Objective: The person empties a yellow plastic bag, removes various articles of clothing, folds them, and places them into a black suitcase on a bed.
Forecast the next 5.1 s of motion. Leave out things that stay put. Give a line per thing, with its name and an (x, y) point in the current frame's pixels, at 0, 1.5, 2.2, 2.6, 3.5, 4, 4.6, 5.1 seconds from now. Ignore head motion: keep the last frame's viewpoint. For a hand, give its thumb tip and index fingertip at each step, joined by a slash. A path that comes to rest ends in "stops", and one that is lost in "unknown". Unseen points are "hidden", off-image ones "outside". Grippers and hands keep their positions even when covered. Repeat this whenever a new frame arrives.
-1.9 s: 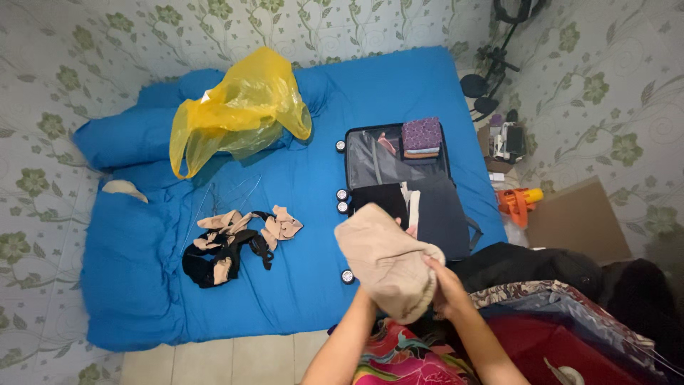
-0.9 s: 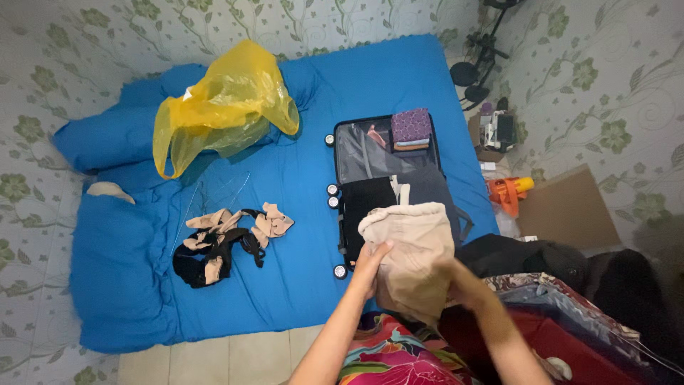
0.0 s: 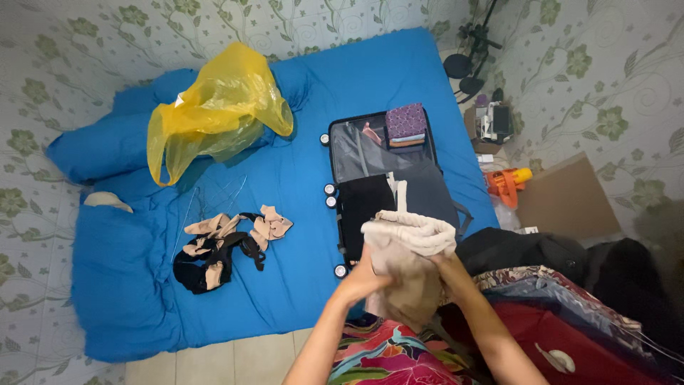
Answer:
beige folded garment: (407, 262) (388, 246) (384, 259) (375, 256) (412, 212) (472, 163) (425, 128) (410, 158)
left hand: (396, 280)/(370, 234) (369, 243)/(366, 237) (378, 270)/(377, 271) (379, 261)/(370, 264) (402, 207)/(390, 203) (367, 168)/(366, 165) (360, 167)/(364, 166) (359, 169)/(363, 166)
right hand: (424, 250)/(423, 230) (422, 235)/(428, 242) (401, 248)/(400, 233) (397, 283)/(377, 258) (421, 227)/(424, 228) (472, 174)/(487, 167) (433, 140)/(433, 125) (422, 161)/(417, 151)

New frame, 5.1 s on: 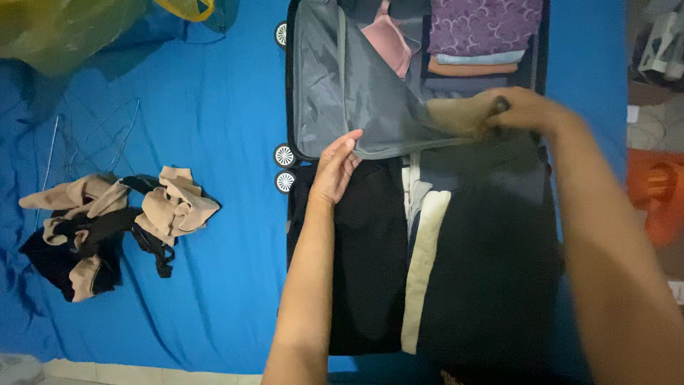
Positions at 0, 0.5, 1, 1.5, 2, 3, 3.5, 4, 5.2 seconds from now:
beige folded garment: (462, 114) (467, 107) (468, 101) (472, 108) (472, 108) (472, 108) (489, 111) hidden hidden
gray suitcase divider flap: (361, 102) (358, 103) (355, 99) (354, 101) (361, 109) (355, 102) (355, 102) (378, 106) (387, 116)
left hand: (349, 141)/(361, 133) (350, 140)/(362, 131) (352, 140)/(363, 127) (362, 135)/(371, 115) (238, 290)/(233, 267) (289, 238)/(278, 208) (315, 226)/(282, 190) (316, 231)/(284, 193) (312, 231)/(276, 189)
right hand: (486, 124)/(478, 97) (493, 117)/(469, 103) (502, 121)/(483, 109) (404, 169)/(407, 128) (421, 173)/(414, 161) (480, 139)/(485, 124) (488, 116)/(509, 98) (427, 133)/(441, 108) (400, 85)/(405, 88)

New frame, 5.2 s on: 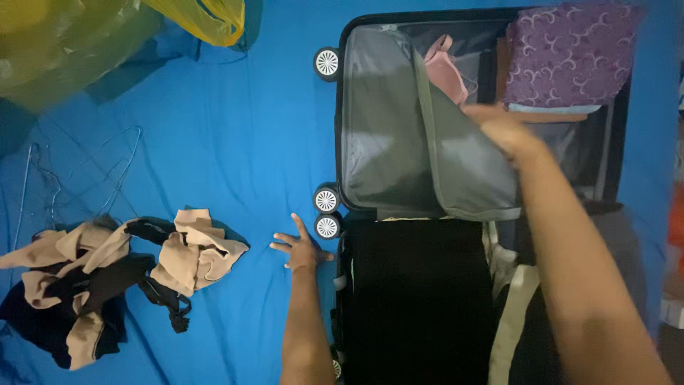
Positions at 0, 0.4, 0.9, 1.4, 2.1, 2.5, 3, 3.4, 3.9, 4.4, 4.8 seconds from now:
dark brown bra: (120, 276) (120, 276) (120, 276) (120, 276) (129, 367) outside outside outside outside outside outside
gray suitcase divider flap: (438, 150) (415, 152) (405, 164) stops
beige and black sock: (83, 337) (83, 337) (83, 337) (83, 337) (83, 337) (98, 383) outside outside outside outside outside
left hand: (334, 260)/(293, 215) (335, 258)/(292, 215) (325, 258)/(293, 225) outside outside outside outside outside outside outside outside
right hand: (451, 115)/(448, 116) (390, 207)/(385, 186) (388, 229)/(380, 202) (183, 335)/(174, 318) (174, 349)/(174, 346) outside outside outside outside outside outside

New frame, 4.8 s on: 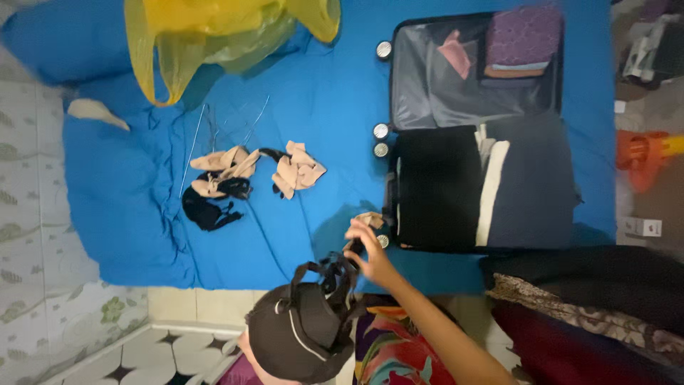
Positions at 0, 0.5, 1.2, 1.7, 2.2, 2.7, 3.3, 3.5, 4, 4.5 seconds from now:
dark brown bra: (299, 332) (254, 299) (265, 285) (318, 259) (358, 293) (420, 280) (419, 279) (428, 281) (394, 287) (211, 306)
beige and black sock: (367, 225) (367, 219) (271, 186) stops
left hand: (262, 326)/(275, 304) (223, 315)/(234, 303) (270, 310)/(266, 307) (308, 289)/(307, 274) (367, 351)/(356, 343) (388, 287)/(378, 296) (393, 297)/(403, 278) (395, 294)/(415, 276) (367, 300)/(383, 280) (203, 324)/(216, 307)
right hand: (345, 256)/(348, 240) (347, 259)/(348, 246) (291, 277)/(271, 267) (338, 282)/(339, 264) unknown

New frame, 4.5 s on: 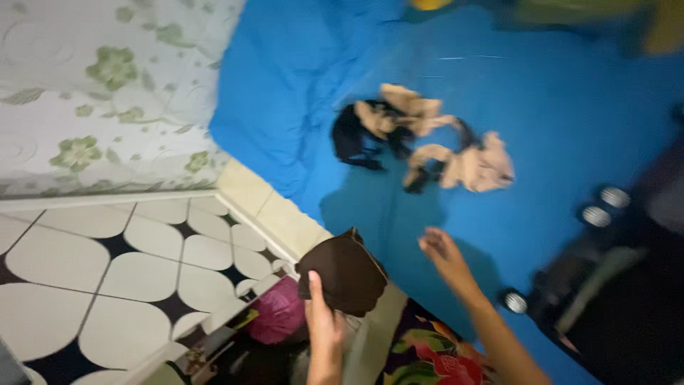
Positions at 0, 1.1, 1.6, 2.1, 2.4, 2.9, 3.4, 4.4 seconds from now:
dark brown bra: (342, 274) (302, 259) (361, 315) outside outside outside outside hidden
black bra: (351, 137) (374, 134) (397, 331) (541, 367) outside outside outside outside
left hand: (310, 277)/(321, 263) (309, 245)/(297, 231) (379, 311)/(413, 286) outside/(513, 349) outside outside outside outside
right hand: (422, 244)/(425, 230) (434, 149)/(419, 155) (498, 320)/(479, 311) outside outside outside outside outside

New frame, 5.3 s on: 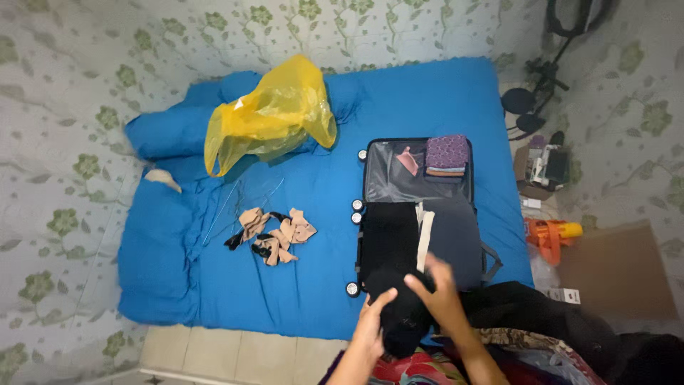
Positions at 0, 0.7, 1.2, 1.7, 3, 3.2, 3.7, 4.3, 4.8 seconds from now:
black bra: (401, 310) (428, 262) (488, 239) (482, 219) (410, 168) (410, 162) (405, 170) stops
gray suitcase divider flap: (393, 180) (393, 180) (393, 180) (393, 187) (398, 197) (393, 198) stops
left hand: (391, 292)/(390, 282) (412, 255)/(416, 253) (369, 251)/(367, 248) (388, 192)/(378, 191) (393, 204)/(400, 202) (394, 208)/(400, 207) (394, 220)/(403, 216) (381, 213)/(379, 217) (384, 212)/(379, 219)
right hand: (413, 279)/(427, 258) (438, 262)/(441, 263) (502, 238)/(495, 237) (491, 219)/(496, 215) (412, 171)/(428, 165) (411, 173)/(408, 160) (396, 183)/(390, 174) (404, 182)/(397, 165) (401, 183)/(395, 167)

